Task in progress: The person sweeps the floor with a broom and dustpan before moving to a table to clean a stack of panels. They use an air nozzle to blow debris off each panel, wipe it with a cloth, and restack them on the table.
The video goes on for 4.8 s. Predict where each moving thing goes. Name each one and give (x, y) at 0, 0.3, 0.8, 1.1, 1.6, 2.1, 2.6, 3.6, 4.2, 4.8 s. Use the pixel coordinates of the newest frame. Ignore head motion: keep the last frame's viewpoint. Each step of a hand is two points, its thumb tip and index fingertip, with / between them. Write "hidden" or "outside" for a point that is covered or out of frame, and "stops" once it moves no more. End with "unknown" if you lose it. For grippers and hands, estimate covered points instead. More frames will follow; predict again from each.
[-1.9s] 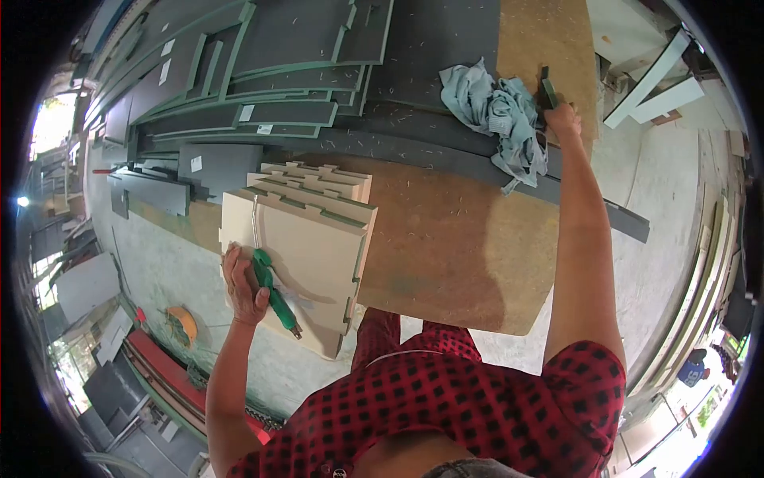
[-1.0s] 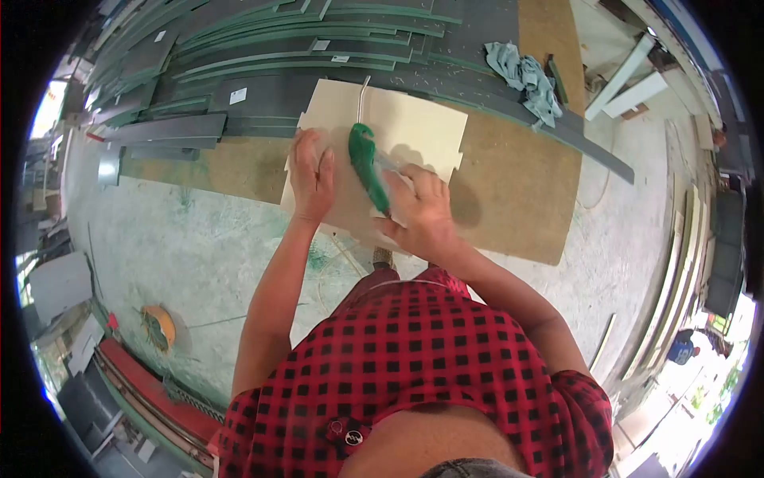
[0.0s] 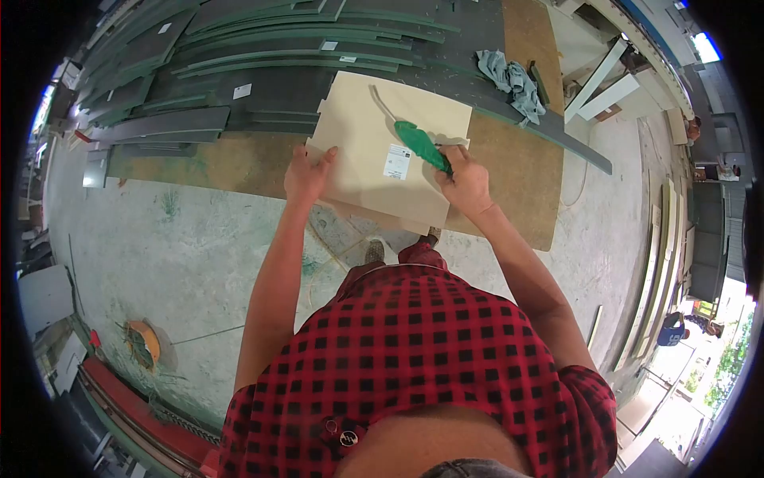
green air blow gun: (417, 141) (477, 135) (484, 151) (484, 148) (537, 174) (559, 180) (580, 193) (562, 189) (556, 204) (531, 192)
beige tabbed panel with label: (387, 149) (388, 150) (389, 147) (396, 145) (459, 158) (514, 161) (528, 186) (514, 187) stops
left hand: (335, 151)/(310, 151) (329, 147)/(314, 151) (321, 139)/(306, 154) (325, 136)/(310, 147) (411, 158)/(397, 157) (500, 175)/(492, 161) (498, 185)/(487, 178) (485, 193)/(466, 179) (472, 223)/(455, 208) (473, 213)/(466, 192)
right hand: (444, 169)/(444, 151) (461, 162)/(473, 162) (462, 167)/(469, 165) (461, 166)/(468, 162) (517, 182)/(518, 181) (546, 183)/(543, 184) (568, 198)/(567, 198) (551, 197)/(552, 196) (553, 218)/(552, 225) (528, 207)/(529, 216)

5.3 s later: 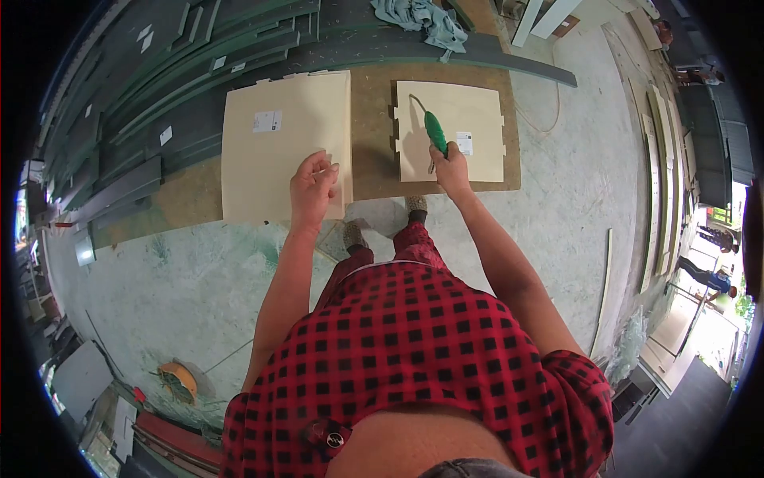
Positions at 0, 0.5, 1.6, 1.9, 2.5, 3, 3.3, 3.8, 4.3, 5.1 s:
green air blow gun: (434, 131) (450, 176) (492, 206) (445, 145) (341, 122) (358, 116) (350, 124) (376, 113) (453, 110) (486, 95)
beige tabbed panel with label: (284, 148) (284, 148) (284, 148) (284, 148) (281, 151) (286, 153) (288, 153) (300, 161) (367, 138) (461, 147)
left hand: (333, 167)/(327, 154) (334, 169)/(330, 154) (301, 162)/(291, 147) (229, 165)/(209, 156) (237, 167)/(237, 170) (240, 150)/(228, 148) (237, 191)/(227, 192) (258, 206)/(257, 210) (321, 181)/(312, 184) (466, 209)/(462, 207)
right hand: (433, 147)/(441, 157) (450, 195)/(458, 200) (483, 219)/(486, 228) (423, 170)/(435, 170) (330, 153)/(350, 153) (341, 145)/(355, 145) (336, 151)/(351, 150) (356, 149)/(371, 139) (433, 134)/(447, 135) (492, 112)/(503, 109)

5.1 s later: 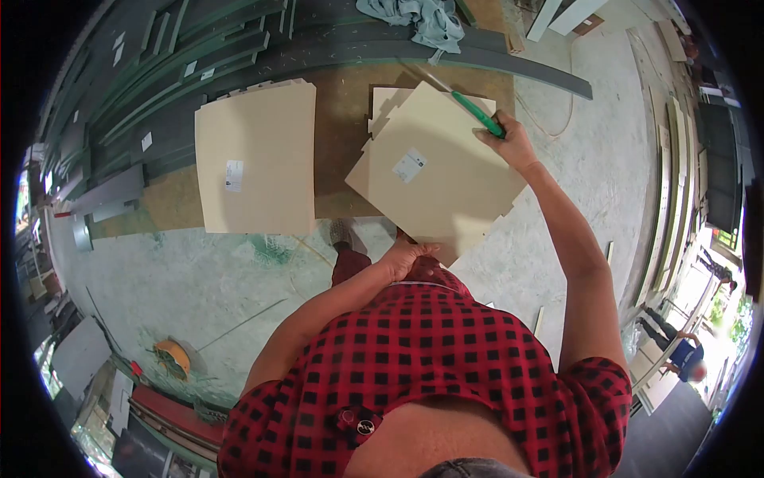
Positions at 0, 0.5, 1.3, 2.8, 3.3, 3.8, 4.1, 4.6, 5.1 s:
green air blow gun: (475, 112) (423, 82) (531, 158) (424, 165) (462, 169) (489, 186) (491, 190) (488, 255) (479, 254)
beige tabbed panel with label: (439, 171) (429, 153) stops
left hand: (436, 245)/(436, 237) (459, 210)/(465, 210) (383, 176)/(361, 165) (372, 219)/(350, 196) (348, 237)/(334, 206) (270, 222)/(249, 194) (276, 227)/(254, 197) (284, 229)/(262, 198) (284, 229)/(262, 199)
right hand: (479, 134)/(494, 130) (438, 99)/(448, 86) (510, 172)/(515, 172) (423, 188)/(435, 191) (453, 191)/(457, 199) (479, 201)/(478, 209) (482, 206)/(479, 213) (480, 272)/(478, 278) (471, 273)/(471, 277)

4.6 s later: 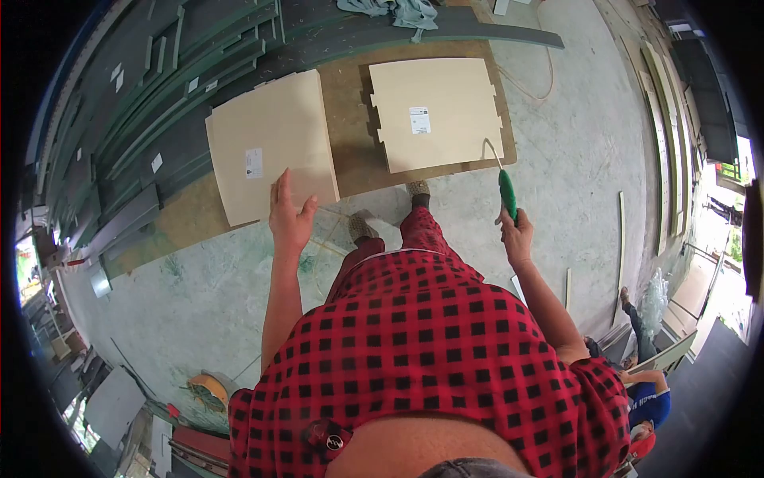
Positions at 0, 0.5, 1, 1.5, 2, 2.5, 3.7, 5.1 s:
green air blow gun: (507, 192) (499, 193) (446, 196) (454, 182) (502, 137) (509, 154) (313, 109) (326, 92)
beige tabbed panel with label: (272, 148) (272, 148) (272, 148) (272, 148) (272, 148) (272, 148) (270, 159) (275, 172)
left hand: (311, 197)/(287, 169) (310, 199)/(287, 171) (314, 199)/(286, 171) (314, 201)/(287, 172) (446, 210)/(442, 165) (404, 162)/(365, 140) (231, 212)/(232, 206) (239, 226)/(250, 219)
right hand: (504, 209)/(504, 218) (496, 212)/(496, 218) (450, 218)/(458, 214) (447, 206)/(456, 204) (480, 157)/(487, 155) (495, 176)/(500, 175) (311, 144)/(326, 135) (328, 123)/(344, 112)

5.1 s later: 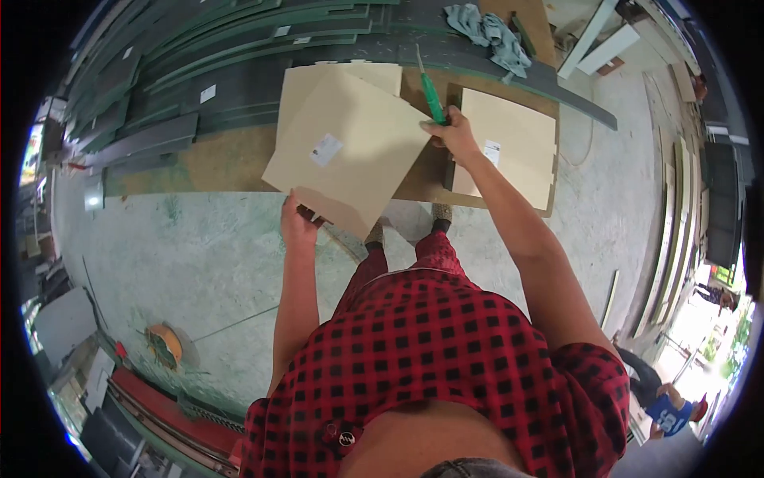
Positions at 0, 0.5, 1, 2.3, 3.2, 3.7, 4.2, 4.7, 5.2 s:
green air blow gun: (431, 97) (442, 101) (525, 154) (574, 192) (570, 182) (566, 169) (557, 166) (512, 158) (512, 163)
beige tabbed panel with label: (346, 149) (349, 154) (410, 155) (507, 152) stops
left hand: (291, 189)/(300, 187) (279, 178)/(290, 172) (320, 161)/(322, 158) (471, 107)/(441, 115) (490, 111)/(459, 112) (469, 150)/(437, 129) (420, 202)/(395, 180) (379, 192)/(354, 176) (362, 170)/(343, 154)
right hand: (423, 125)/(438, 121) (426, 137)/(438, 127) (499, 181)/(509, 177) (555, 198)/(560, 200) (557, 196)/(559, 195) (561, 189)/(559, 186) (551, 186)/(547, 186) (511, 181)/(507, 186) (511, 186)/(507, 197)

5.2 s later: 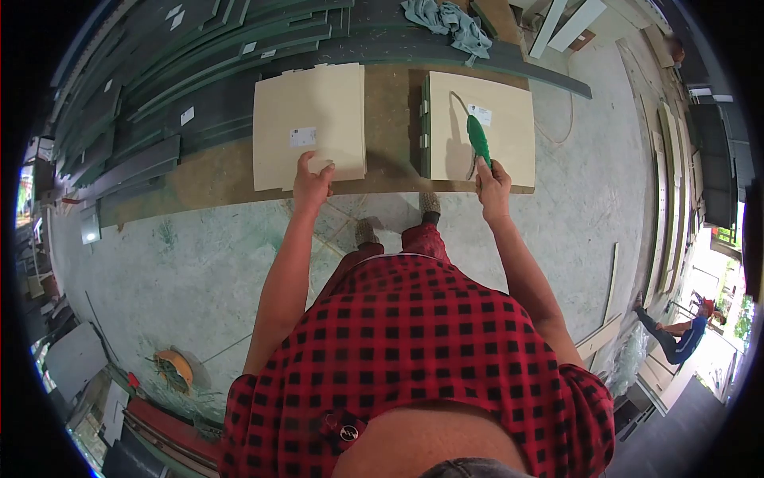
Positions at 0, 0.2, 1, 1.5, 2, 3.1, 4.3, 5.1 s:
green air blow gun: (477, 139) (482, 161) (472, 207) (521, 206) (523, 208) (363, 112) (479, 125) (518, 170)
beige tabbed panel with label: (308, 127) (308, 127) (308, 127) (308, 127) (308, 127) (306, 129) (393, 109) (485, 133)
left hand: (333, 167)/(314, 155) (331, 169)/(313, 155) (329, 169)/(311, 155) (329, 170)/(311, 155) (326, 171)/(309, 156) (252, 164)/(264, 171) (339, 92)/(337, 92) (468, 90)/(459, 81)
right hand: (480, 161)/(478, 173) (481, 183)/(481, 192) (467, 229)/(467, 235) (510, 220)/(508, 229) (515, 221)/(513, 230) (354, 134)/(365, 135) (446, 154)/(465, 151) (490, 187)/(498, 188)

